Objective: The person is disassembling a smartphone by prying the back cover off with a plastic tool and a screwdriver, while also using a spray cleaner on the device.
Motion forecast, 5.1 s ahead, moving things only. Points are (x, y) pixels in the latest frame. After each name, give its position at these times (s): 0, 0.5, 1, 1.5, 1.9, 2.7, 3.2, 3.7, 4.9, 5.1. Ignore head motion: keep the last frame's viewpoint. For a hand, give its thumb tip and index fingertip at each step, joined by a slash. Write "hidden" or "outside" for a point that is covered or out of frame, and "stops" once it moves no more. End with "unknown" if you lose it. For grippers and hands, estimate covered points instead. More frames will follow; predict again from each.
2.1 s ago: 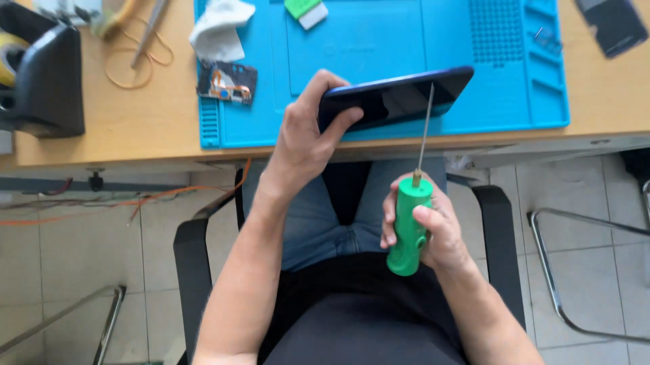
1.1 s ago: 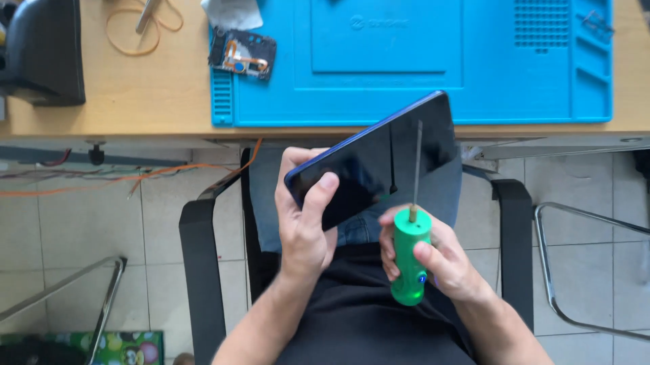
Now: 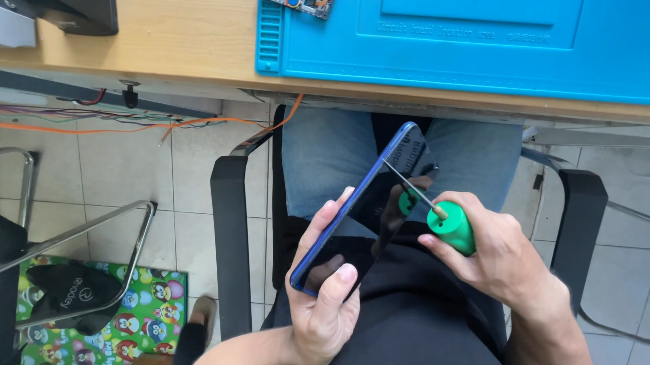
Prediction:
green rotary tool with metal rod: (453, 226) (463, 223) (462, 220) (467, 218) (468, 216) (449, 232) (457, 224) (464, 232) (448, 249) (449, 245)
left hand: (351, 270)/(331, 206) (355, 277)/(339, 217) (354, 276)/(337, 216) (357, 276)/(339, 217) (355, 276)/(338, 217) (353, 273)/(335, 212) (355, 273)/(339, 214) (355, 272)/(340, 215) (350, 267)/(334, 207) (350, 268)/(336, 209)
right hand: (425, 242)/(440, 205) (432, 237)/(450, 202) (433, 234)/(450, 200) (438, 231)/(455, 197) (437, 230)/(456, 195) (421, 247)/(437, 211) (428, 240)/(445, 204) (435, 251)/(453, 209) (419, 270)/(435, 227) (420, 265)/(437, 225)

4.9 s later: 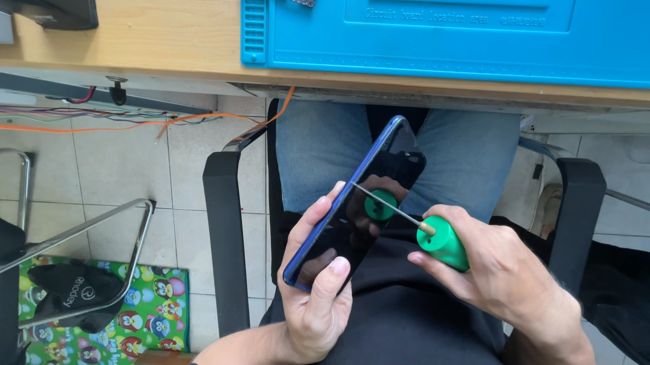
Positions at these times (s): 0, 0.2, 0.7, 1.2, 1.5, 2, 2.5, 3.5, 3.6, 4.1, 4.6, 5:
green rotary tool with metal rod: (443, 241) (444, 237) (442, 239) (447, 233) (457, 227) (447, 232) (454, 223) (456, 244) (437, 259) (430, 251) (429, 267) (413, 261)
right hand: (414, 263)/(430, 219) (415, 257)/(431, 217) (413, 259)/(429, 219) (418, 253)/(433, 213) (425, 251)/(444, 202) (418, 253)/(434, 212) (424, 242)/(443, 203) (426, 270)/(440, 216) (410, 282)/(422, 228) (402, 271)/(417, 223) (400, 291)/(412, 237) (386, 284)/(398, 236)

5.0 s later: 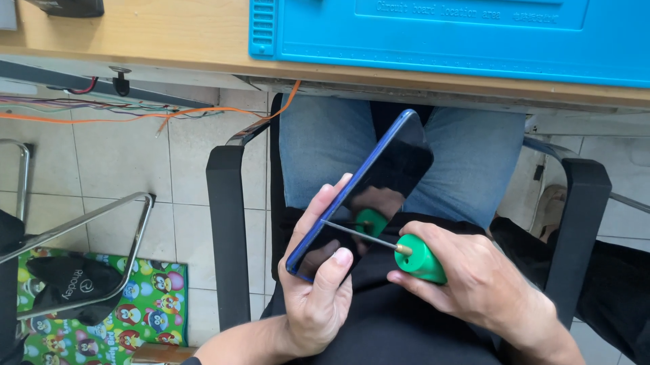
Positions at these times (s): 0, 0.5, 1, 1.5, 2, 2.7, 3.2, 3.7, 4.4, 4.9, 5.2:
blue smartphone: (361, 197) (356, 193) (357, 194) (366, 224) (386, 263) (387, 265) (391, 266) stops
green rotary tool with metal rod: (419, 259) (437, 264) (445, 253) (548, 244) (552, 268) (552, 269) (541, 267) (529, 268) (513, 271) (523, 269) (539, 266)
phone motherboard: hidden (373, 139) (375, 141) (401, 195) (425, 244) (425, 245) (427, 246) stops
left hand: (346, 252)/(328, 191) (345, 237)/(340, 201) (347, 238)/(341, 200) (345, 255)/(356, 214) (361, 286)/(377, 254) (365, 289)/(382, 259) (369, 290)/(385, 258) (373, 291)/(389, 257) (378, 288)/(395, 255) (377, 291)/(391, 256) (373, 289)/(390, 255)
right hand: (391, 282)/(405, 233) (406, 287)/(421, 237) (414, 275)/(429, 228) (497, 261)/(520, 205) (510, 286)/(524, 230) (510, 284)/(526, 236) (504, 286)/(514, 235) (494, 288)/(500, 232) (475, 287)/(486, 233) (485, 282)/(496, 233) (501, 284)/(513, 232)

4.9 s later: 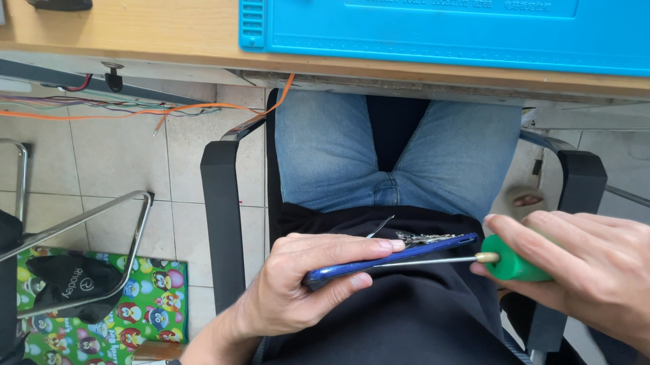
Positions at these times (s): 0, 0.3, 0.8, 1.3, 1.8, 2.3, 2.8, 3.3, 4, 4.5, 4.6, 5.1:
blue smartphone: (391, 257) (389, 256) (387, 253) (393, 255) (388, 220) (355, 201) (354, 198) (365, 193) (418, 208) (408, 212) (406, 213) (384, 193)
green rotary tool with metal rod: (519, 260) (536, 257) (544, 254) (512, 254) (526, 237) (489, 232) (444, 248) (438, 257) (488, 221) (482, 221) (488, 221) outside
phone motherboard: (427, 238) (424, 239) (423, 236) (429, 237) (421, 184) (380, 150) (381, 156) (385, 149) (389, 141) (372, 164) (375, 177) (320, 167)
left hand: (372, 282)/(386, 247) (368, 280)/(384, 246) (365, 274)/(380, 241) (374, 275)/(391, 242) (364, 255)/(365, 215) (333, 247)/(325, 213) (333, 241)/(325, 203) (330, 236)/(328, 194) (361, 237)/(363, 188) (369, 244)/(345, 246) (363, 240)/(333, 232) (324, 220)/(307, 201)
right hand: (481, 273)/(492, 224) (498, 276)/(510, 224) (506, 270)/(516, 220) (478, 274)/(484, 217) (480, 253)/(500, 190) (452, 255)/(467, 200) (415, 271)/(424, 223) (412, 283)/(422, 238) (490, 206)/(502, 183) (479, 204)/(494, 186) (485, 208)/(499, 181) outside

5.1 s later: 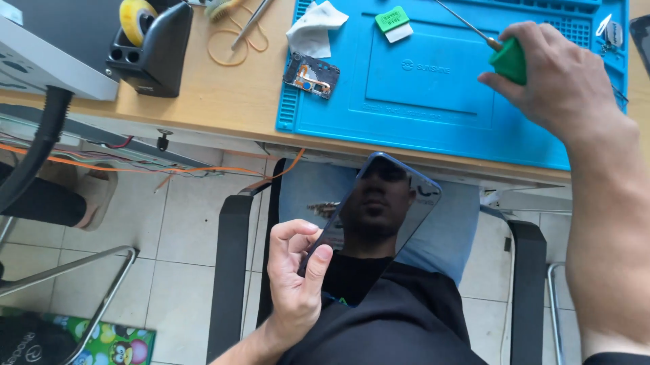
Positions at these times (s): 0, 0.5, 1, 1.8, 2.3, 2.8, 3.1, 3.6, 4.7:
blue smartphone: (370, 229) (459, 205) (532, 247) (511, 259) (503, 265) (516, 268) (529, 266) (507, 274) (513, 272)
green rotary tool with metal rod: (516, 62) (530, 77) stops
phone motherboard: (325, 209) (407, 163) (530, 202) (529, 227) (537, 238) (526, 241) (540, 265) (560, 255) (543, 241)
left hand: (326, 248)/(313, 233) (457, 237)/(473, 226) (604, 350)/(591, 296) (508, 226)/(519, 210) (515, 225)/(524, 218) (506, 230)/(515, 221) (519, 258)/(529, 247) (535, 245)/(544, 237) (519, 232)/(527, 220)
right hand: (484, 82)/(510, 39) (516, 205)/(490, 152) (589, 222)/(522, 167) (570, 228)/(495, 183) (563, 235)/(480, 193) (587, 250)/(493, 195) (603, 249)/(510, 194) (568, 252)/(481, 204) (577, 247)/(479, 202)

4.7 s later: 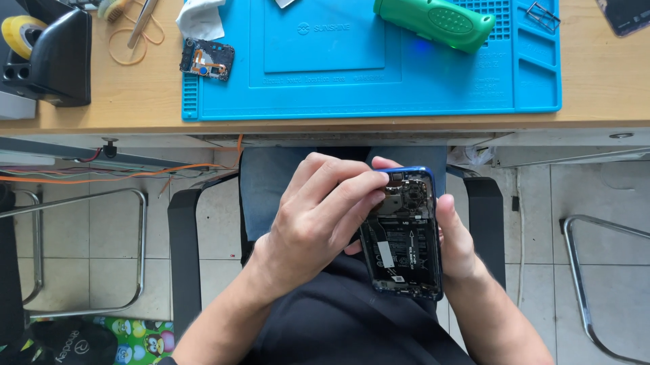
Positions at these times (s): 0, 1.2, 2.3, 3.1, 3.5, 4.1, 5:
blue smartphone: (401, 233) (387, 229) (390, 224) (392, 227) (395, 227) (400, 225) (390, 228)
phone motherboard: (400, 197) (391, 187) (397, 183) (399, 194) (402, 200) (408, 198) (395, 193)
left hand: (377, 190)/(380, 176) (372, 178)/(375, 166) (376, 192)/(382, 169) (368, 200)/(372, 173) (380, 222)/(376, 176) (387, 215)/(381, 174) (359, 204)/(365, 163)
right hand: (448, 198)/(377, 164) (429, 184)/(372, 154) (437, 189)/(382, 152) (413, 194)/(387, 187) (416, 201)/(391, 191) (419, 203)/(396, 188) (441, 195)/(380, 177)

